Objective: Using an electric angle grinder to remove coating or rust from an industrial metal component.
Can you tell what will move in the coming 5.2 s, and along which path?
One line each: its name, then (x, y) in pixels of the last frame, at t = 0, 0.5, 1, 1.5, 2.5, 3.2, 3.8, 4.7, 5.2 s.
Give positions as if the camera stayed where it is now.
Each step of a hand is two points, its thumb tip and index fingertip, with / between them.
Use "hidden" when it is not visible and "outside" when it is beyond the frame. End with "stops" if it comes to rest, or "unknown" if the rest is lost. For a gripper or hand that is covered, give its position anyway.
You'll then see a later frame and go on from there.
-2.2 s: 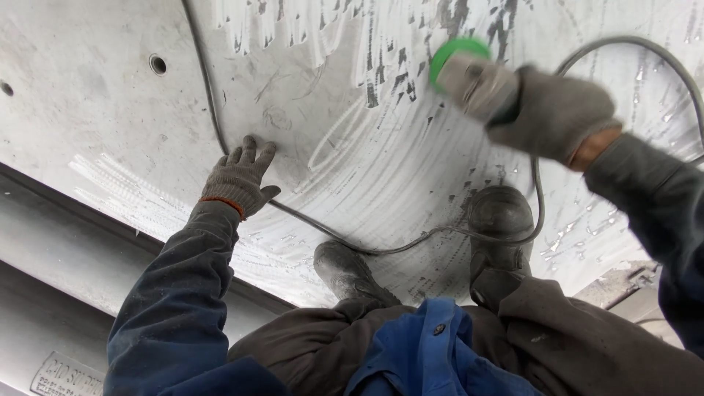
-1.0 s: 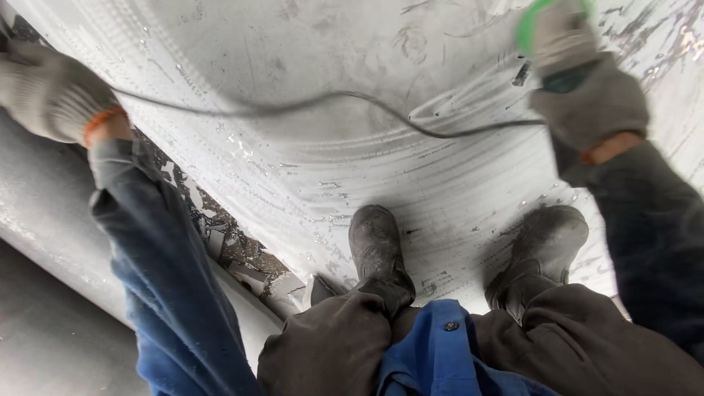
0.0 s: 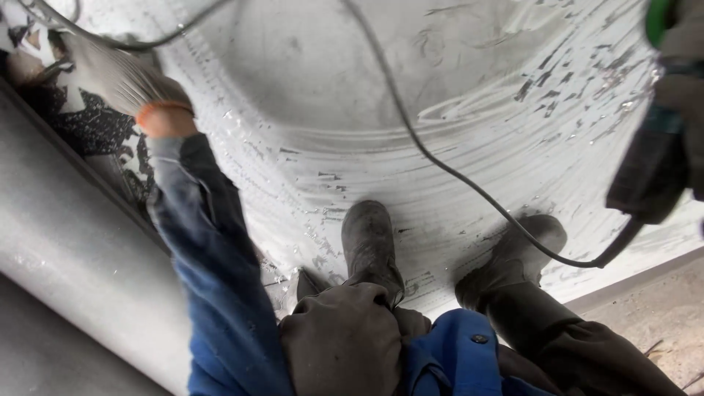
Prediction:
angle grinder with green disc: (583, 127) (507, 144) (376, 159) (510, 109) (421, 104) (478, 62) (537, 57) (541, 6) (326, 43)
dark grey power cord: (374, 49) (419, 75) (225, 242) (306, 234) stops
left hand: (67, 32)/(59, 22) (304, 60)/(289, 11) (74, 182)/(58, 177) (165, 114)/(133, 125) (155, 129)/(133, 130) (153, 124)/(132, 125) (156, 132)/(137, 135) (182, 143)/(154, 137) (164, 132)/(141, 128)

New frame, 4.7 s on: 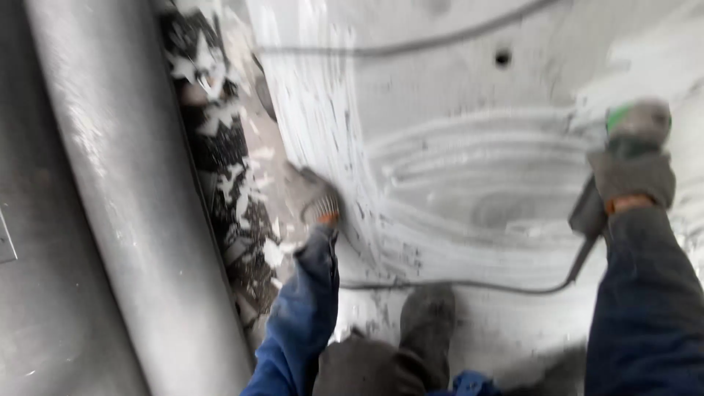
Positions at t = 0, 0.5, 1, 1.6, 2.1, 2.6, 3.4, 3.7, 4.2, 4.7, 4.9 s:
angle grinder with green disc: (621, 163) (447, 140) (410, 158) (532, 137) (546, 131) (378, 160) (399, 161) (581, 157) (463, 164) (408, 180) (436, 171)
left hand: (307, 175)/(286, 164) (301, 163)/(282, 155) (299, 161)/(278, 155) (299, 162)/(279, 156) (297, 160)/(276, 154) (298, 163)/(276, 154) (293, 165)/(272, 159) (298, 161)/(277, 153) (297, 162)/(275, 155) stops
right hand: (526, 161)/(570, 148) (435, 153)/(461, 141) (408, 171)/(435, 154) (509, 142)/(555, 134) (517, 132)/(557, 122) (382, 177)/(414, 148) (399, 175)/(431, 155) (559, 160)/(600, 151) (448, 173)/(487, 165) (405, 193)/(438, 178) (425, 185)/(453, 170)

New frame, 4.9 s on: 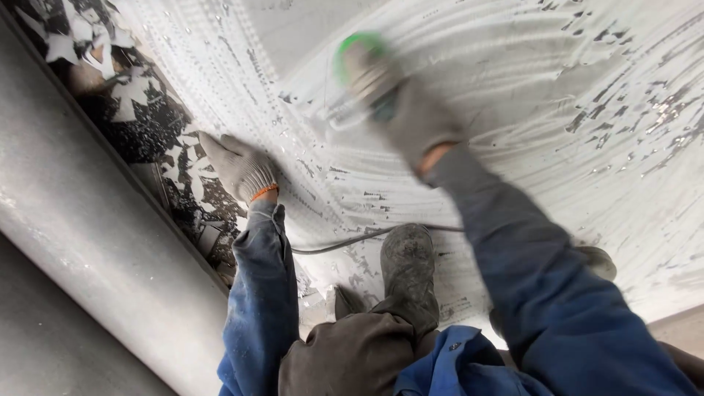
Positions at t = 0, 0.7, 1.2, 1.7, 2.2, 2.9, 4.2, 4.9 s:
angle grinder with green disc: (381, 99) (335, 117) (449, 73) (486, 48) (368, 85) (387, 99) (341, 134) (348, 131)
right hand: (372, 120)/(401, 92) (340, 138)/(369, 103) (424, 89)/(471, 62) (452, 55)/(477, 45) (357, 105)/(397, 71) (374, 117)/(417, 89) (349, 151)/(387, 112) (351, 144)/(386, 110)

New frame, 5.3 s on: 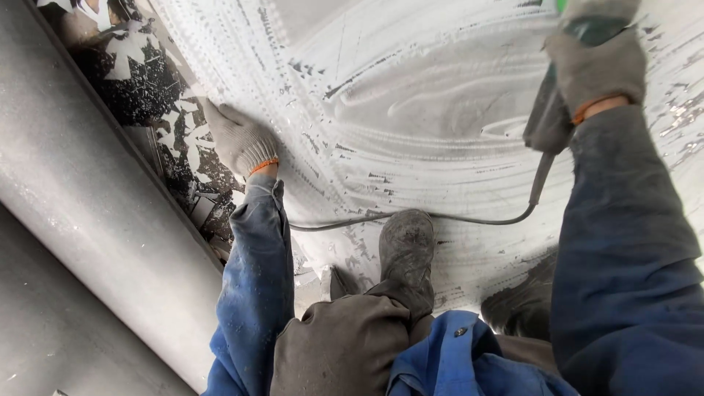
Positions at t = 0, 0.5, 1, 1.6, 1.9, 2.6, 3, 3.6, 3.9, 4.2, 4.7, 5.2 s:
angle grinder with green disc: (577, 49) (389, 101) (500, 60) (641, 56) (402, 98) (422, 93) (581, 109) (374, 126) (617, 92) (405, 114) (604, 88) (432, 111)
right hand: (543, 45)/(580, 37) (384, 120)/(416, 98) (476, 74)/(507, 67) (611, 42)/(627, 39) (399, 120)/(436, 90) (420, 99)/(465, 81) (541, 109)/(565, 98) (371, 147)/(402, 119) (576, 90)/(607, 85) (396, 133)/(439, 105) (565, 86)/(597, 77) (416, 129)/(452, 112)

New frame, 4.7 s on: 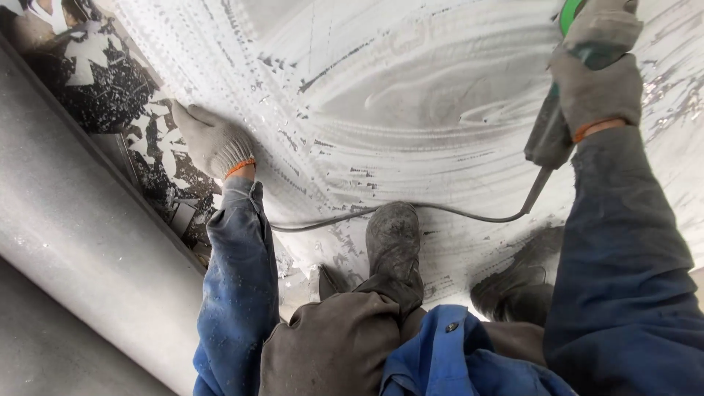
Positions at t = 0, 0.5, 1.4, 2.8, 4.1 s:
angle grinder with green disc: (583, 66) (414, 98) (572, 59) (372, 104) (358, 142)
right hand: (545, 66)/(575, 56) (399, 117)/(433, 98) (537, 60)/(569, 46) (361, 126)/(403, 98) (366, 155)/(401, 123)

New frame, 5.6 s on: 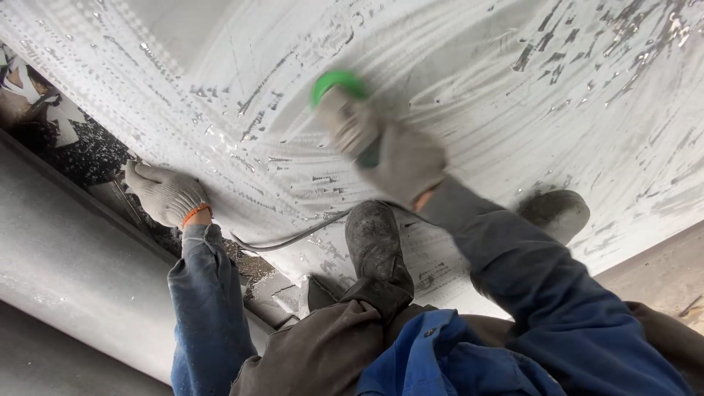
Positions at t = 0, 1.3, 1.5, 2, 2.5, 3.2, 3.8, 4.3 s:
angle grinder with green disc: (361, 141) (546, 81) (371, 160) (551, 82) (419, 146) (389, 164) (375, 182) (503, 111)
right hand: (367, 150)/(399, 127) (515, 93)/(562, 75) (380, 175)/(407, 143) (523, 92)/(562, 71) (407, 162)/(436, 120) (387, 181)/(414, 146) (379, 196)/(396, 150) (480, 119)/(521, 101)

